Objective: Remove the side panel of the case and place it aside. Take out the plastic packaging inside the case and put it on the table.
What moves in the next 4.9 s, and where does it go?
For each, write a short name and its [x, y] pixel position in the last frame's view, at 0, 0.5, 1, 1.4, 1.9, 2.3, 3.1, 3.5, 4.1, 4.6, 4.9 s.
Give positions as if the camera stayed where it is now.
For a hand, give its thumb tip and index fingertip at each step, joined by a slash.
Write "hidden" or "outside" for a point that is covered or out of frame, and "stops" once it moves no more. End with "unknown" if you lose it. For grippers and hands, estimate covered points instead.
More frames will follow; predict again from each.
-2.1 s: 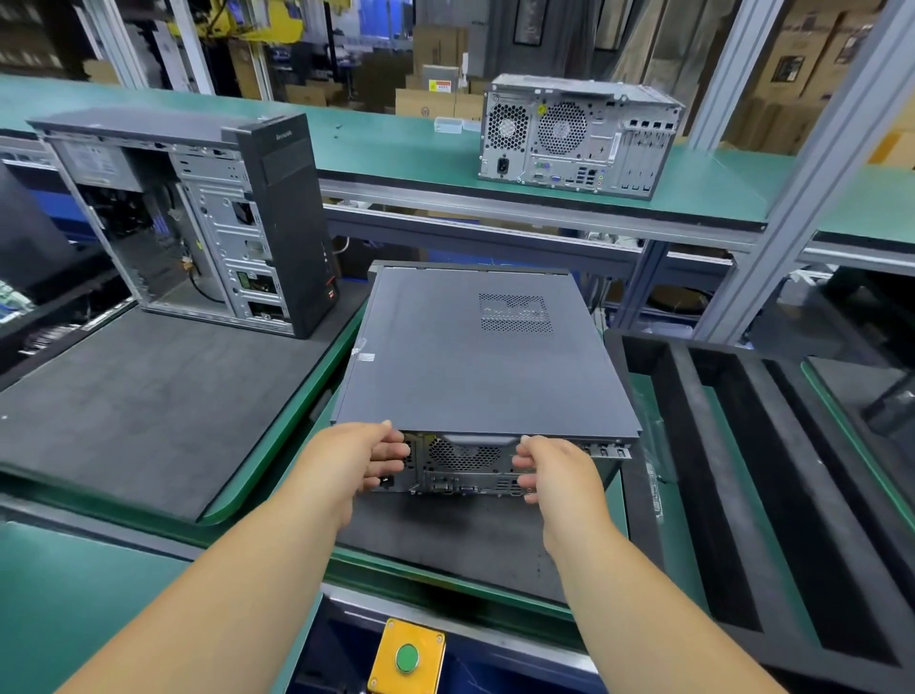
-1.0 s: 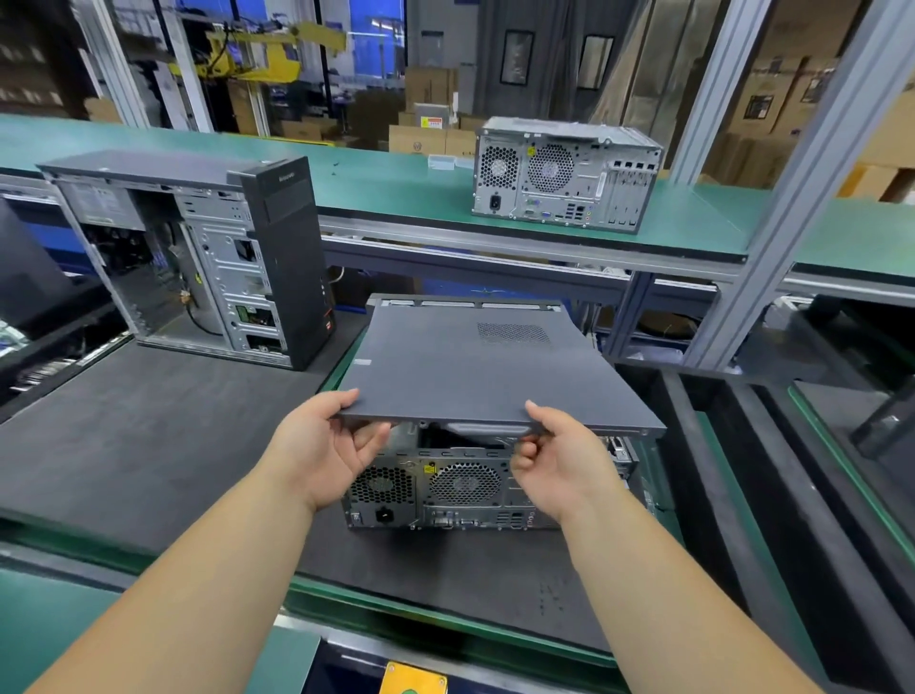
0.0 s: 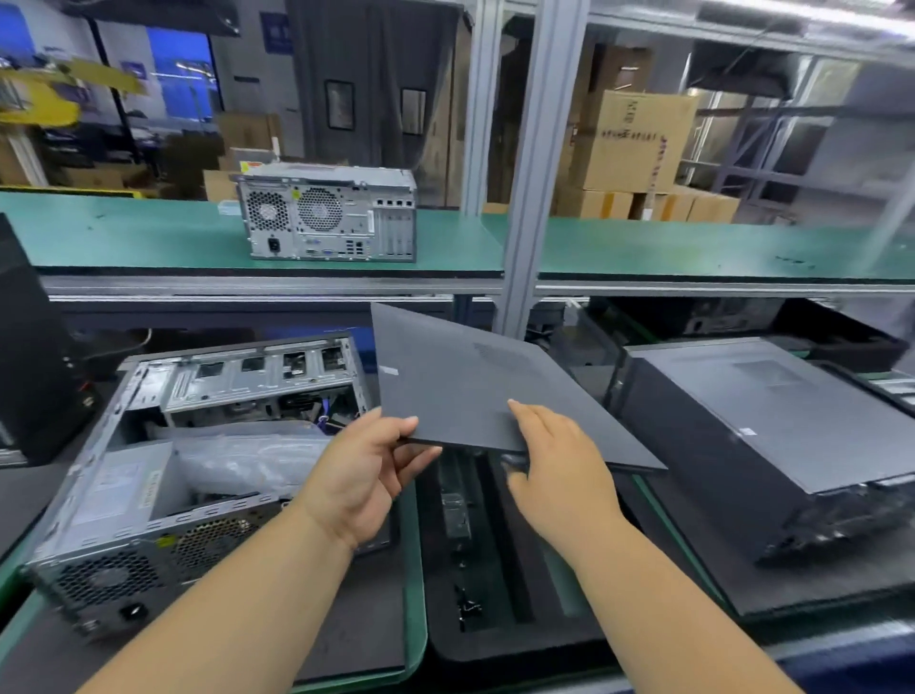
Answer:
dark grey case side panel: [486, 386] [514, 397] [563, 374] [586, 376] [592, 369] [587, 378] stops
left hand: [415, 422]/[428, 399] [466, 352]/[490, 366] [439, 368]/[462, 388] [457, 379]/[470, 392] [476, 401]/[482, 407] [485, 407]/[491, 412] [466, 413]/[472, 407] [258, 425]/[276, 414] [191, 474]/[199, 442] [195, 465]/[200, 440] [201, 466]/[203, 442]
right hand: [509, 459]/[516, 391] [559, 446]/[543, 406] [609, 430]/[605, 407] [633, 418]/[626, 417] [624, 409]/[617, 412] [611, 429]/[606, 426] [552, 436]/[553, 433] [348, 450]/[356, 437] [312, 478]/[335, 437] [310, 459]/[314, 433] [297, 454]/[309, 426]

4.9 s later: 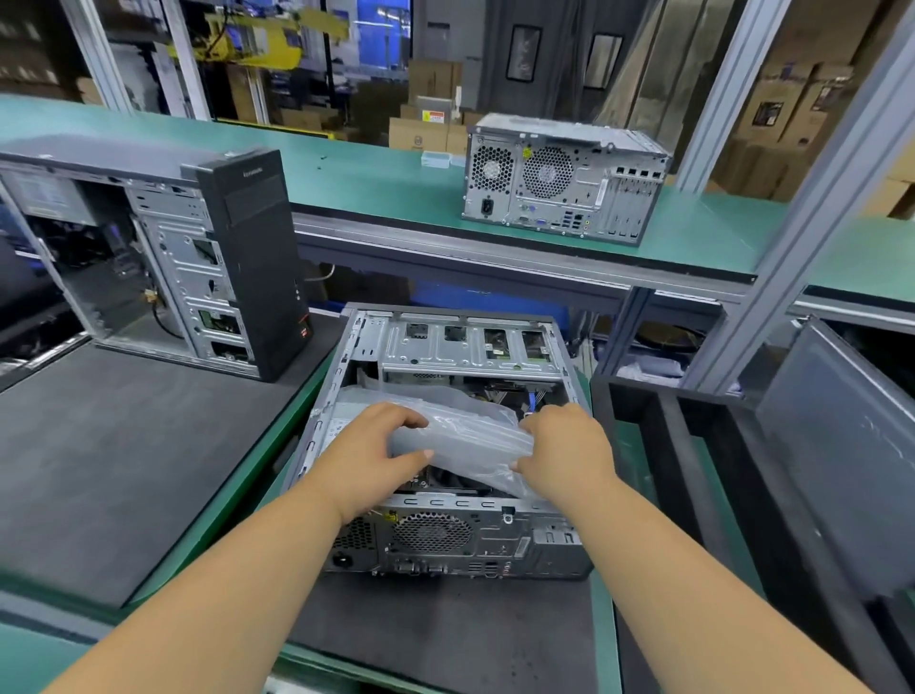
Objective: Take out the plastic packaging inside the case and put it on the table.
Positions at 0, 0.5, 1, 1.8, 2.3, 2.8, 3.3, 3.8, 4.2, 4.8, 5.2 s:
clear plastic air-cushion packaging: [455, 436] [448, 428] [451, 404] [551, 430] [508, 454] [372, 535] outside outside outside hidden outside
left hand: [429, 450]/[429, 421] [429, 449]/[428, 423] [424, 452]/[428, 426] [491, 439]/[500, 471] [509, 437]/[519, 426] [362, 687]/[356, 565] outside unknown
right hand: [508, 456]/[521, 425] [504, 445]/[512, 441] [467, 397]/[487, 370] [644, 414]/[646, 399] [612, 512]/[603, 523] [407, 625]/[391, 556] outside outside unknown

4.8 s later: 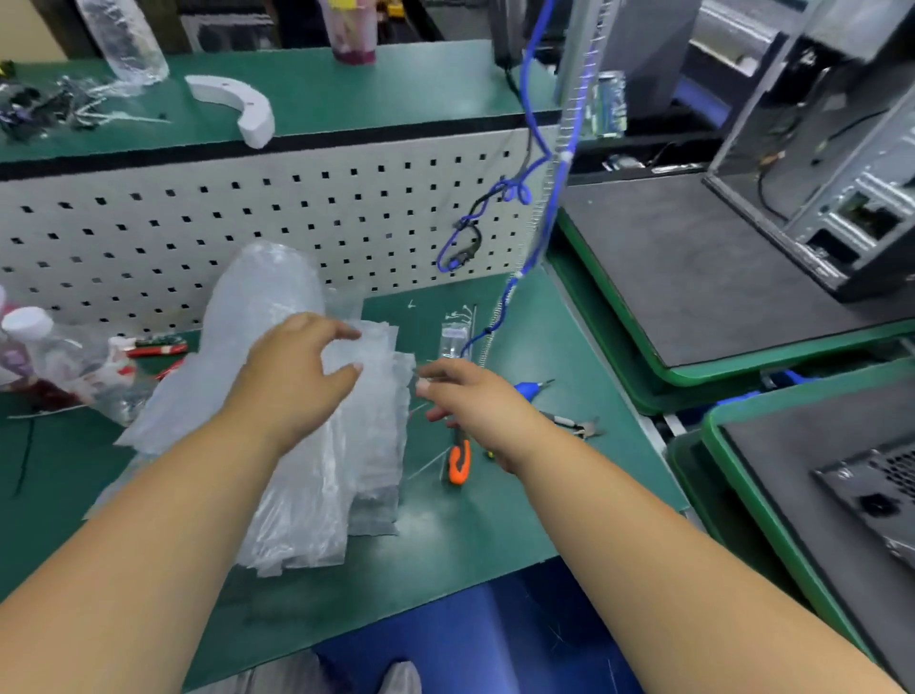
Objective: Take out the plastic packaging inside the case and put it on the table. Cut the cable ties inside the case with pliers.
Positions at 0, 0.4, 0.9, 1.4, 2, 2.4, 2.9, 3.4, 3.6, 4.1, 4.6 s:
clear plastic air-cushion packaging: [272, 408] [370, 378] stops
grey-handled cutting pliers: [575, 428] [575, 428] [575, 428] [575, 428] [575, 428] [575, 428] [575, 428] [575, 428] [584, 441] [595, 434] [708, 405]
left hand: [357, 362]/[356, 329] [511, 398]/[528, 391] [896, 484]/outside outside outside [790, 422]/[816, 424] [577, 429]/[579, 424] [546, 429]/[547, 430] [586, 433]/[565, 408] [600, 430]/[590, 418] [710, 381]/[715, 372]
right hand: [416, 385]/[413, 375] [594, 406]/[573, 402] outside outside outside outside [820, 475]/[811, 465] [743, 457]/[728, 443] [741, 454]/[726, 440] [773, 473]/[758, 462] [835, 471]/[826, 461]

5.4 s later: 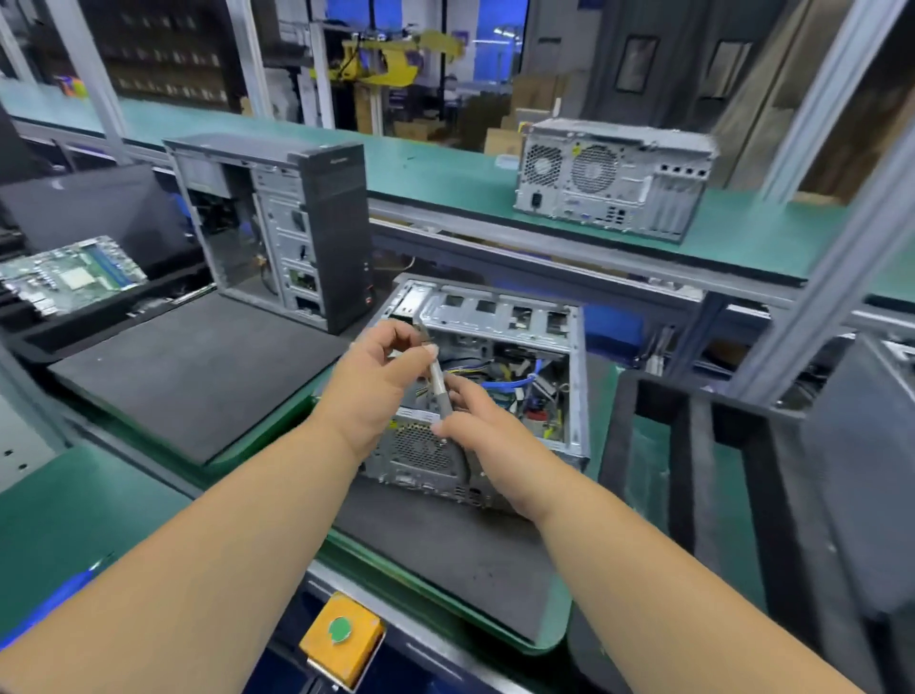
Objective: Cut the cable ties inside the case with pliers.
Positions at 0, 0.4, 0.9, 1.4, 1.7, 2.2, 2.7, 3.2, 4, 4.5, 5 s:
grey-handled cutting pliers: [439, 386] [510, 358] [562, 372] [547, 386] [539, 389] [537, 391] [535, 392] [531, 394] stops
left hand: [433, 353]/[424, 352] [510, 325]/[504, 335] [534, 382]/[523, 369] [527, 374]/[528, 380] [525, 368]/[529, 375] [527, 365]/[529, 374] [528, 366]/[527, 378] [527, 367]/[527, 378] [531, 362]/[519, 370] [529, 363]/[517, 368] [525, 355]/[518, 365]
right hand: [430, 426]/[434, 374] [502, 373]/[494, 371] [552, 362]/[530, 379] [543, 364]/[512, 398] [534, 366]/[505, 405] [531, 370]/[503, 407] [525, 375]/[506, 403] stops

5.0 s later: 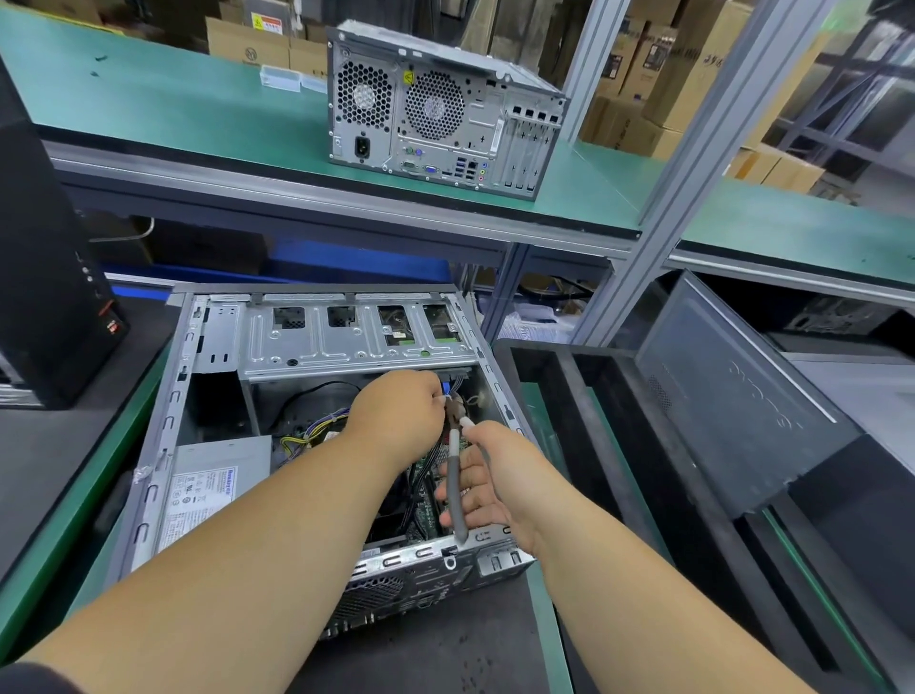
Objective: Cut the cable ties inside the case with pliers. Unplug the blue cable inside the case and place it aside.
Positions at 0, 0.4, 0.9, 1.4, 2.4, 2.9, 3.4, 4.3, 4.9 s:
grey-handled cutting pliers: [459, 441] [476, 435] [492, 419] [702, 393] [824, 471] [699, 547] outside outside outside
thin white cable tie: [445, 401] [434, 430] [478, 419] [531, 406] [642, 484] stops
left hand: [435, 387]/[429, 402] [432, 393]/[434, 409] [406, 363]/[409, 377] [530, 353]/[545, 369] [764, 462]/[755, 459] [511, 503]/[528, 494] outside outside outside
right hand: [463, 431]/[438, 477] [482, 427]/[452, 471] [484, 419]/[447, 443] [671, 403]/[631, 388] [771, 487]/[733, 467] [639, 527]/[580, 525] outside outside outside

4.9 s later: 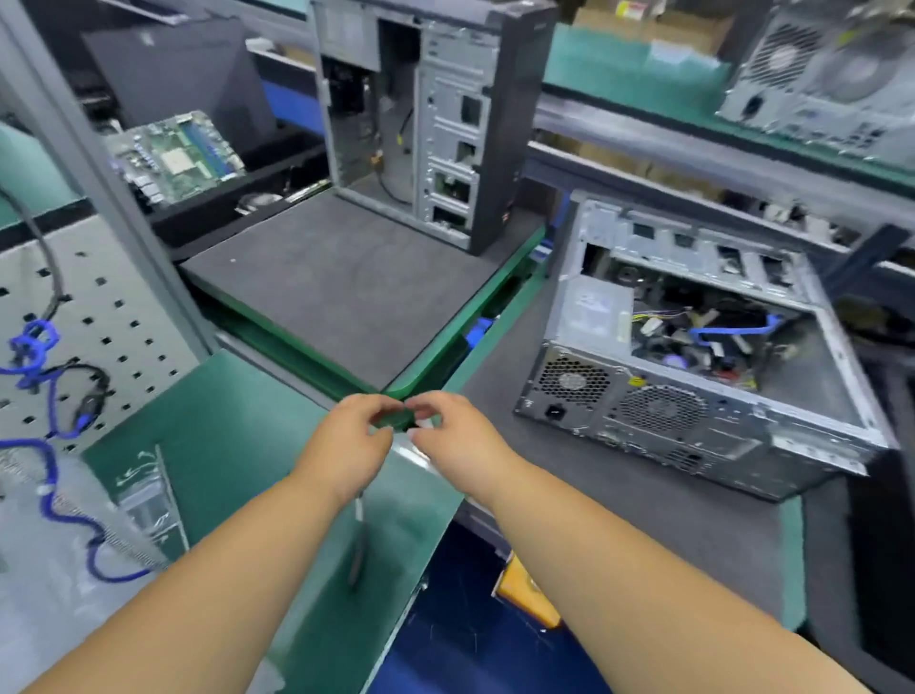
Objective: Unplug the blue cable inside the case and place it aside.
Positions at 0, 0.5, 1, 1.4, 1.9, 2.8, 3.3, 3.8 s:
blue SATA cable: [739, 331] [739, 331] [739, 331] [760, 327] [760, 333] [750, 340] [755, 335] [720, 354]
left hand: [382, 432]/[404, 405] [585, 339]/[608, 316] [777, 346]/[773, 332] [769, 331]/[759, 323] [745, 341]/[743, 340] [739, 342]/[735, 341] [741, 330]/[741, 333] [678, 293]/[725, 268]
right hand: [413, 431]/[402, 403] [684, 338]/[667, 320] [828, 370]/[844, 325] [836, 377]/[845, 326] [793, 320]/[796, 318] [781, 328]/[777, 330] [766, 356]/[789, 362] [772, 313]/[755, 321]

